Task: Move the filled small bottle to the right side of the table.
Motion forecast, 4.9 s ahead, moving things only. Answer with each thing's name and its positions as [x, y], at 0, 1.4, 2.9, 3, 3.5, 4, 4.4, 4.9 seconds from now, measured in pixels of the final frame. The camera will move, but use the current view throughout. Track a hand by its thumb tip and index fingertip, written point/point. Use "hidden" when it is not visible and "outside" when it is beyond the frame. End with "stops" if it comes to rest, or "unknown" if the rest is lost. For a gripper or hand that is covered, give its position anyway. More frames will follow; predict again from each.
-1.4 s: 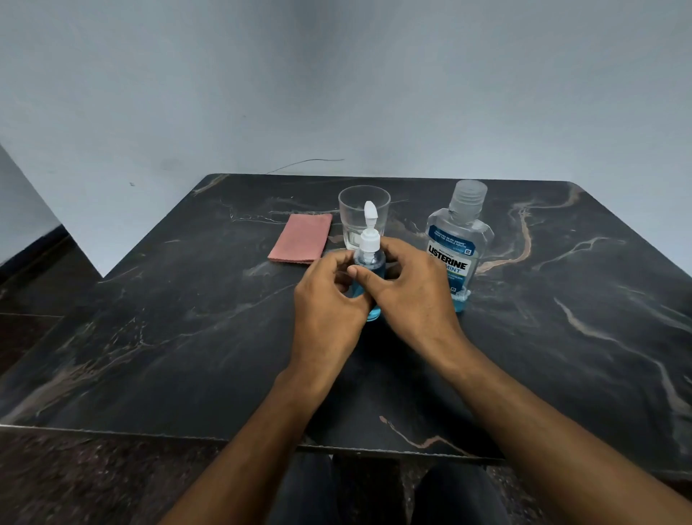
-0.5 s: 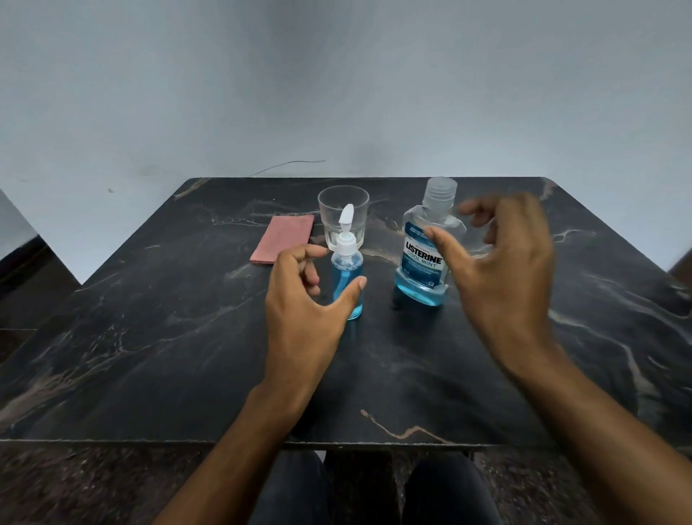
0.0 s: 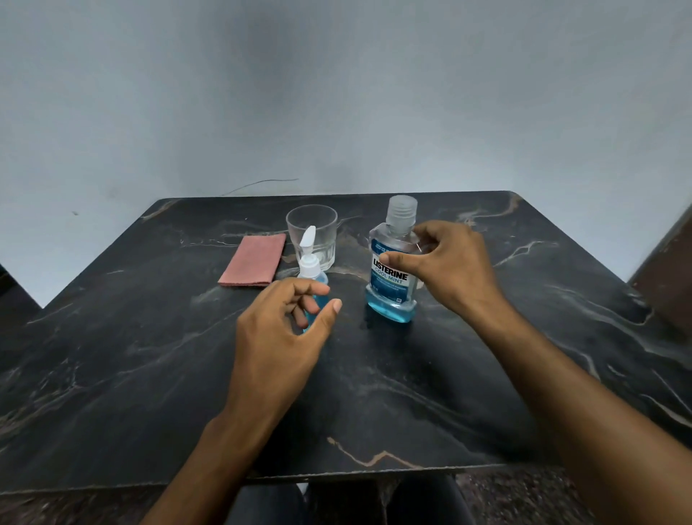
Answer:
small blue pump bottle: [314, 299] [314, 299] [359, 288] [364, 288] [374, 306] stops
Listerine mouthwash bottle: [395, 265] [388, 216] stops
clear drinking glass: [313, 235] [313, 235] [311, 239] [307, 243] [305, 292] [310, 295] stops
left hand: [336, 306]/[328, 291] [277, 282]/[263, 264] [330, 247]/[296, 220] [325, 256]/[293, 220] [321, 312]/[294, 261] [325, 316]/[300, 265] stops
right hand: [381, 255]/[400, 234] [406, 231]/[406, 193] [354, 285]/[370, 211] [352, 272]/[372, 203] [347, 292]/[349, 218] [351, 296]/[345, 241] [345, 297]/[342, 226] [344, 301]/[338, 219]

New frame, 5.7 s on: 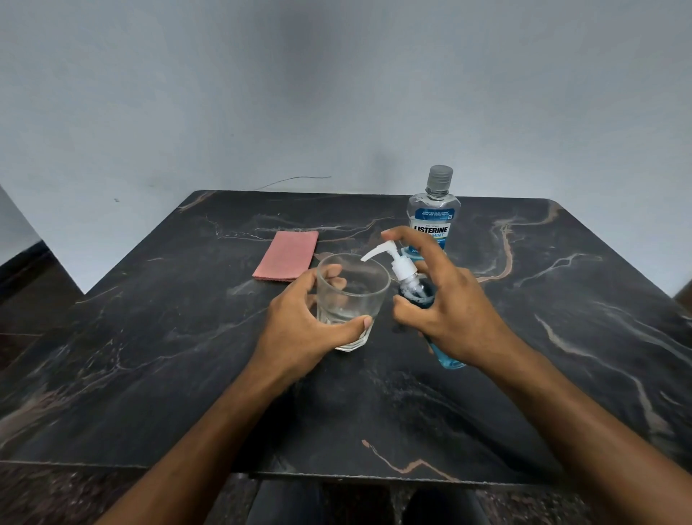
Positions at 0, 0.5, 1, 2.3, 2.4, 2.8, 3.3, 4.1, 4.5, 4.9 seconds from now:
small blue pump bottle: [426, 312] [428, 312] [429, 310] [415, 295] [414, 296] [409, 300] [398, 307] [449, 266] [486, 244] [485, 239]
clear drinking glass: [351, 300] [353, 299] [353, 298] [355, 241] stops
left hand: [368, 323]/[342, 270] [371, 323]/[344, 268] [370, 321]/[345, 268] [372, 250]/[341, 225] [371, 250]/[341, 224] [370, 249]/[338, 223] [363, 264]/[320, 221] [388, 279]/[383, 256] [416, 257]/[412, 258] [414, 254]/[410, 257]
right hand: [388, 307]/[383, 235] [390, 306]/[383, 232] [393, 307]/[384, 237] [405, 279]/[414, 216] [403, 281]/[412, 220] [399, 285]/[408, 227] [385, 292]/[393, 233] [435, 255]/[444, 217] [475, 230]/[483, 210] [478, 226]/[486, 210]

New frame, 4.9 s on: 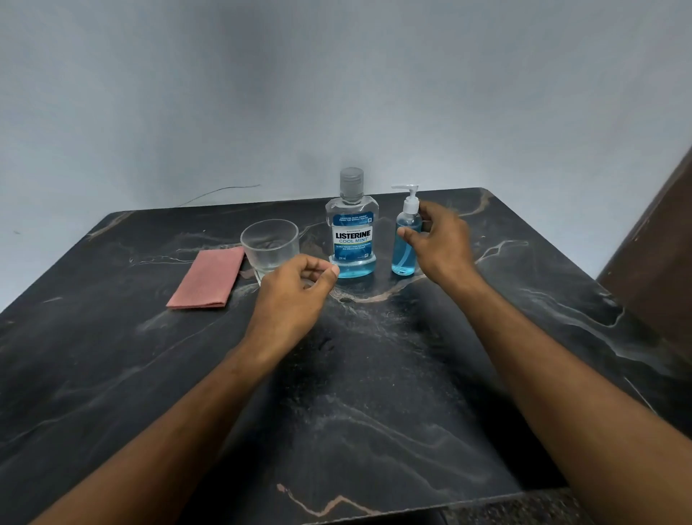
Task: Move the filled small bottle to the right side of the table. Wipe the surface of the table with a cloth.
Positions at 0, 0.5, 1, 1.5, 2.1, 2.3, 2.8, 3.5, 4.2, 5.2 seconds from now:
folded pink cloth: [206, 277] [206, 277] [206, 277] [206, 277] [203, 275] [205, 274] [175, 258] [262, 266] [349, 337] [317, 352]
left hand: [333, 264]/[331, 267] [311, 283]/[312, 275] [274, 288]/[277, 278] [199, 312]/[200, 303] [165, 318]/[165, 298] [166, 317]/[165, 300] [168, 315]/[171, 300] [211, 309]/[188, 282] [280, 341]/[288, 304] [201, 326]/[212, 314]
right hand: [400, 226]/[407, 208] [396, 231]/[408, 210] [395, 248]/[425, 202] [302, 285]/[290, 273] [191, 311]/[200, 284] [200, 305]/[208, 289] [180, 252]/[184, 251] [287, 257]/[288, 248] [378, 327]/[370, 320] [300, 372]/[273, 343]

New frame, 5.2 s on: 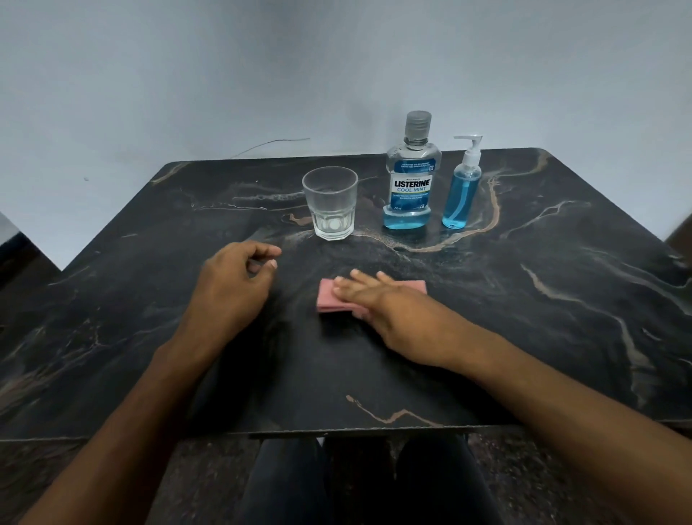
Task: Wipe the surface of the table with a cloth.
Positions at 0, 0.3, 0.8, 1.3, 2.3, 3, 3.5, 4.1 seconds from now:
folded pink cloth: [371, 296] [321, 275] [392, 272] [332, 302] [375, 269] [230, 218] [263, 234] [279, 228]
left hand: [269, 261]/[278, 252] [258, 265]/[266, 252] [315, 273]/[320, 261] [294, 271]/[299, 257] [268, 268]/[272, 255] [221, 262]/[220, 243] [242, 262]/[236, 238] [261, 191]/[247, 159]
right hand: [360, 308]/[334, 282] [291, 287]/[288, 258] [374, 283]/[363, 256] [303, 323]/[287, 294] [387, 274]/[371, 271] [245, 217]/[244, 211] [259, 253]/[266, 251] [351, 158]/[360, 130]

